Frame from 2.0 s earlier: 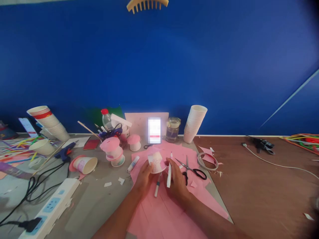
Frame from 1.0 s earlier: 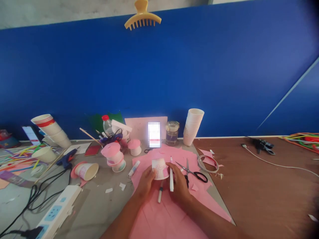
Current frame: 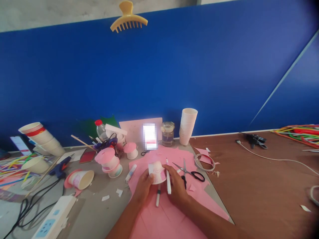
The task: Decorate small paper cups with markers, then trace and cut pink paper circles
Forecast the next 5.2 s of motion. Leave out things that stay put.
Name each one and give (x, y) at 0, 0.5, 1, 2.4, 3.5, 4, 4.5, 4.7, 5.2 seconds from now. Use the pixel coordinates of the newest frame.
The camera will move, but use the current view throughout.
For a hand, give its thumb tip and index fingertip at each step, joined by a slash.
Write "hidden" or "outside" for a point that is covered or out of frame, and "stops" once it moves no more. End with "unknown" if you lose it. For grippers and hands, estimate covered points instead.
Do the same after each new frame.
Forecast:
small paper cup with pink paper top: (157, 173) (157, 172) (155, 171) (154, 168) stops
white marker with pink tip: (168, 179) (169, 179) (174, 176) (171, 180) (162, 172) (151, 166) (153, 164) (156, 165) (166, 170)
white cap of pink marker: hidden hidden hidden hidden hidden (178, 172) (178, 172) (177, 173) (185, 152)
left hand: (154, 173)/(158, 169) (153, 172)/(156, 167) (153, 171)/(155, 167) (152, 172)/(149, 163) (157, 179)/(160, 176) (147, 176)/(152, 174) (149, 177)/(154, 174) (150, 177)/(155, 174) (159, 180)/(163, 177)
right hand: (167, 177)/(162, 167) (167, 177)/(163, 166) (170, 174)/(169, 163) (166, 178)/(164, 166) (170, 177)/(166, 164) (174, 168)/(173, 158) (181, 162)/(176, 163) (180, 172)/(175, 172) (187, 150)/(184, 155)

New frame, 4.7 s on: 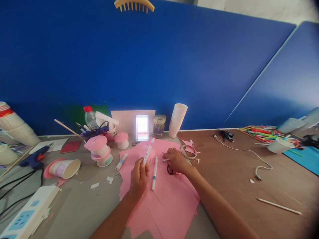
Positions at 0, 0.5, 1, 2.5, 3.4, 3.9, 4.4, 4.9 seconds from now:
white marker with pink tip: (148, 153) (157, 157) (160, 157) (159, 157) (159, 158) (160, 158) (164, 157) (157, 153)
white cap of pink marker: (165, 160) (175, 141) (170, 145) (168, 147) (167, 148) (166, 148) (163, 144) (156, 150)
left hand: (142, 163)/(147, 161) (150, 166)/(154, 163) (152, 166)/(156, 164) (150, 165)/(154, 163) (151, 168)/(154, 165) (155, 169)/(158, 170) (141, 161)/(144, 162) (138, 160)/(141, 161)
right hand: (169, 159)/(164, 160) (177, 140)/(173, 144) (170, 145)/(171, 144) (167, 148)/(169, 146) (164, 149)/(164, 153) (163, 150)/(163, 156) (163, 149)/(169, 158) (159, 166)/(155, 168)

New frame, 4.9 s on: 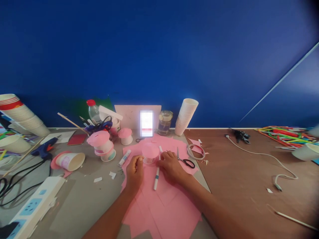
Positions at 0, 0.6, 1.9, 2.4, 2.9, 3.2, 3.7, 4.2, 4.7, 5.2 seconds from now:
white marker with pink tip: (161, 151) hidden (168, 165) stops
white marker with teal band: (157, 175) (158, 167) (159, 161) (158, 162) (157, 159) (160, 161) (163, 156) (166, 154) (167, 154) (173, 148)
white cap of teal marker: (156, 185) hidden hidden hidden hidden hidden hidden hidden (158, 173) hidden
left hand: (140, 158)/(144, 159) (153, 167)/(156, 167) (154, 162)/(158, 169) (154, 162)/(158, 171) (153, 159)/(157, 168) (154, 161)/(159, 172) (161, 167)/(162, 170) (160, 166)/(160, 176) (164, 173)/(162, 171) (164, 172)/(167, 186)
right hand: (163, 165)/(158, 166) (162, 164)/(156, 165) (168, 154)/(161, 149) (169, 156)/(162, 153) (167, 151)/(164, 149) (160, 160)/(158, 161) (159, 159)/(157, 164) (163, 156)/(160, 164) (162, 158)/(159, 166) (174, 145)/(172, 154)

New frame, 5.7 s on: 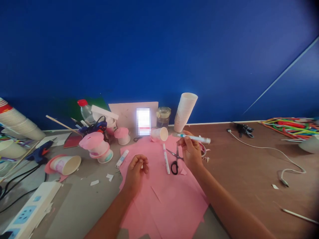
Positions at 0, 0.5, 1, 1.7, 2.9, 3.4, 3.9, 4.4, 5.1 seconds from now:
small paper cup with pink paper top: (159, 134) (159, 134) (148, 139) (129, 164) (140, 160) (143, 163) stops
white marker with teal band: (194, 138) (169, 152) (155, 147) (151, 175) (163, 172) (172, 178) (168, 171) stops
left hand: (144, 159)/(145, 159) (147, 163)/(147, 162) (146, 163)/(144, 161) (132, 154)/(146, 155) (149, 162)/(148, 157) (151, 163)/(152, 156) stops
right hand: (186, 136)/(183, 134) (164, 152)/(159, 145) (153, 148)/(149, 142) (149, 173)/(137, 169) (158, 169)/(152, 161) (161, 170)/(151, 166) (160, 166)/(156, 165) stops

